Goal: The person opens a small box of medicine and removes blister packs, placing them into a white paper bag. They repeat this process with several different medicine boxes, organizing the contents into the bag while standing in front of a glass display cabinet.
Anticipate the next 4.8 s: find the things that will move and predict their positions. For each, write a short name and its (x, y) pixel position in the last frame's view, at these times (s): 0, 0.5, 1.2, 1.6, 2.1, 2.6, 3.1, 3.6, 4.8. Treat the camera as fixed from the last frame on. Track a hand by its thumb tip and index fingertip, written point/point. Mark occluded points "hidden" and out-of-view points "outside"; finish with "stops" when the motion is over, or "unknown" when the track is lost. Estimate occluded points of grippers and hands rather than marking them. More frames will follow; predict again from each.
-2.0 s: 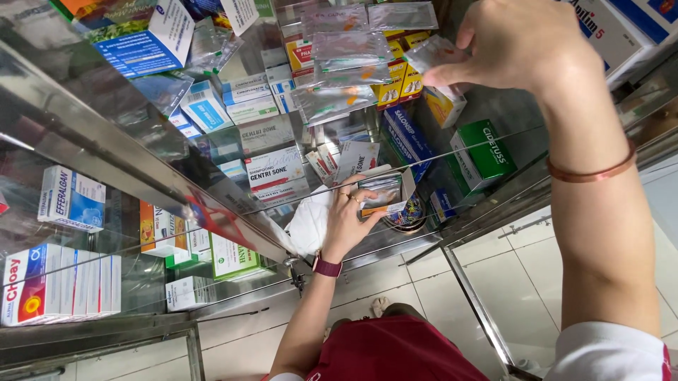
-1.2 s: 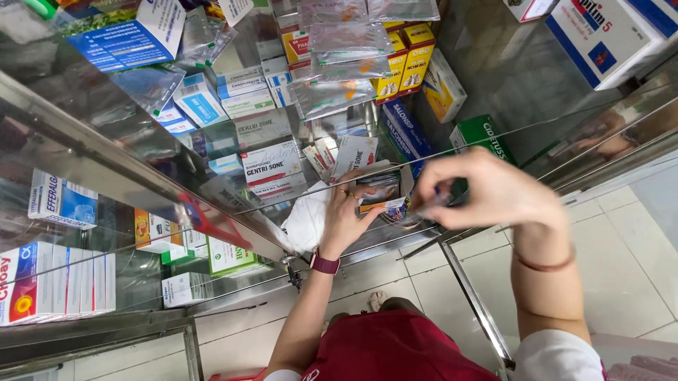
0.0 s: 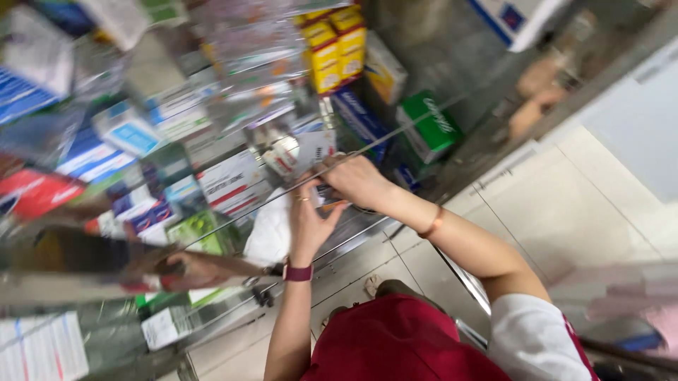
red ginger tea box: (328, 194) (327, 183) (359, 170) (351, 170) (341, 181) (347, 174) (341, 172) (338, 175) (328, 188)
left hand: (344, 203)/(317, 180) (338, 204)/(319, 169) (357, 194)/(352, 185) (352, 191)/(346, 182) (345, 199)/(341, 189) (344, 196)/(336, 182) (339, 194)/(327, 174) (339, 197)/(322, 173) (340, 199)/(313, 173)
right hand: (331, 187)/(317, 169) (333, 224)/(327, 156) (374, 202)/(367, 184) (366, 205)/(359, 184) (354, 135)/(360, 125) outside outside outside (342, 183)/(344, 177)

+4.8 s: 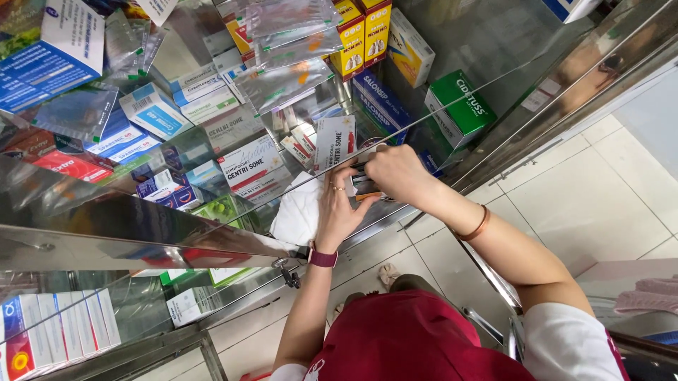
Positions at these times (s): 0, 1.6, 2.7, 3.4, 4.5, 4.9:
red ginger tea box: (367, 185) (373, 171) (371, 181) (364, 180) (367, 188) (373, 174)
silver foil sachet: (284, 85) (284, 85) (284, 85) (284, 85) (288, 85) (325, 122)

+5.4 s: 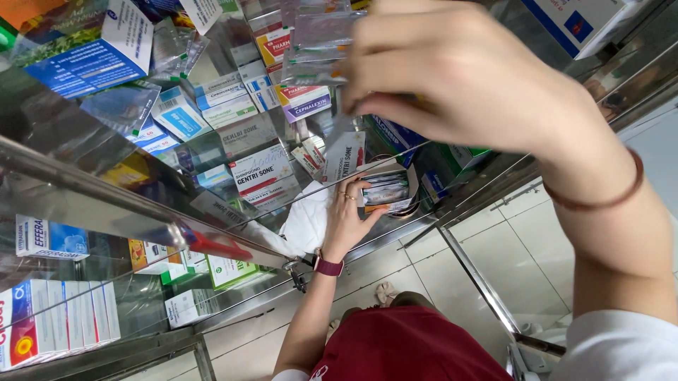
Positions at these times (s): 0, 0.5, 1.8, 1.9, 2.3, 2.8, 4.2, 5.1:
silver foil sachet: (344, 125) (381, 186) hidden hidden hidden hidden hidden hidden
left hand: (385, 210)/(367, 186) (386, 210)/(365, 186) (381, 214)/(356, 174) (382, 214)/(355, 172) (381, 215)/(363, 182) (383, 212)/(362, 199) (375, 205)/(368, 190) (365, 200)/(365, 194)
right hand: (379, 135)/(370, 123) (390, 196)/(392, 186) (369, 237)/(375, 180) (369, 235)/(377, 179) (382, 215)/(379, 190) (385, 208)/(392, 202) (396, 192)/(395, 173) (395, 206)/(392, 192)

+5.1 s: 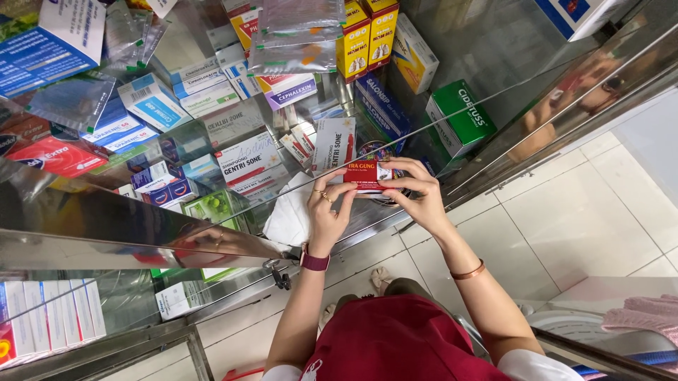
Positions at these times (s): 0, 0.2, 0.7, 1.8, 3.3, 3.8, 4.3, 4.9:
left hand: (354, 191)/(353, 185) (353, 192)/(352, 187) (354, 193)/(351, 189) (357, 194)/(352, 189) (355, 189)/(346, 182) (356, 189)/(346, 182) (351, 199)/(340, 184) (347, 200)/(338, 185)

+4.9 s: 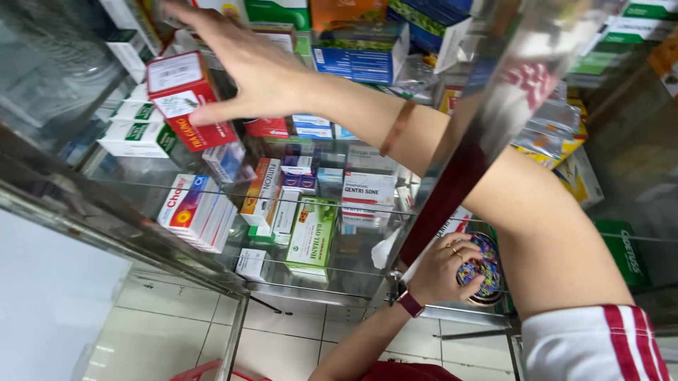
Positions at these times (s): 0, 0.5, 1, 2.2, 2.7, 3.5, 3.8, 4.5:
red ginger tea box: (191, 101) (288, 88) outside (500, 275) (495, 274) (497, 276) (496, 273) (494, 269)
silver foil sachet: (509, 147) (509, 147) (509, 147) (509, 147) (509, 147) (509, 147) (509, 147) (516, 168)
left hand: (480, 278)/(478, 260) (478, 278)/(474, 263) (477, 281)/(472, 266) (464, 260)/(473, 239) (469, 268)/(463, 248) (485, 290)/(483, 246) stops
right hand: (209, 125)/(167, 16) (315, 114)/(286, 45) outside (509, 292)/(519, 297) (486, 303)/(519, 262) (565, 380)/(557, 302) (539, 160)/(584, 87) (544, 164)/(547, 114)

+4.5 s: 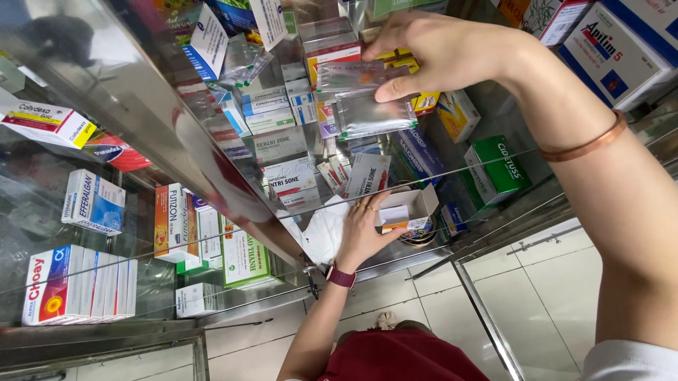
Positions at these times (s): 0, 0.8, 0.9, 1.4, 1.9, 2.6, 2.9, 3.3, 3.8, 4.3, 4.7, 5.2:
red ginger tea box: (405, 210) (397, 217) (394, 220) (399, 221) (398, 216) (400, 217) (398, 216) (392, 220) (404, 213) (405, 214) (395, 221) (395, 218)
silver foil sachet: (375, 113) (443, 164) (433, 199) (398, 210) (395, 210) (397, 209) (397, 210) hidden hidden hidden hidden hidden
silver foil sachet: hidden (350, 75) (350, 75) (350, 75) (350, 75) (350, 75) (350, 75) (350, 75) (346, 76) (378, 55) (400, 213) (394, 210)
right hand: (381, 104)/(369, 55) (445, 208)/(462, 159) (454, 232)/(456, 203) (416, 204)/(412, 197) (416, 195)/(411, 192) (409, 197)/(406, 194) (402, 197)/(403, 188) (408, 248)/(413, 227) (354, 73)/(356, 49) (384, 45)/(384, 32) (413, 219)/(412, 213) (407, 198)/(401, 195)

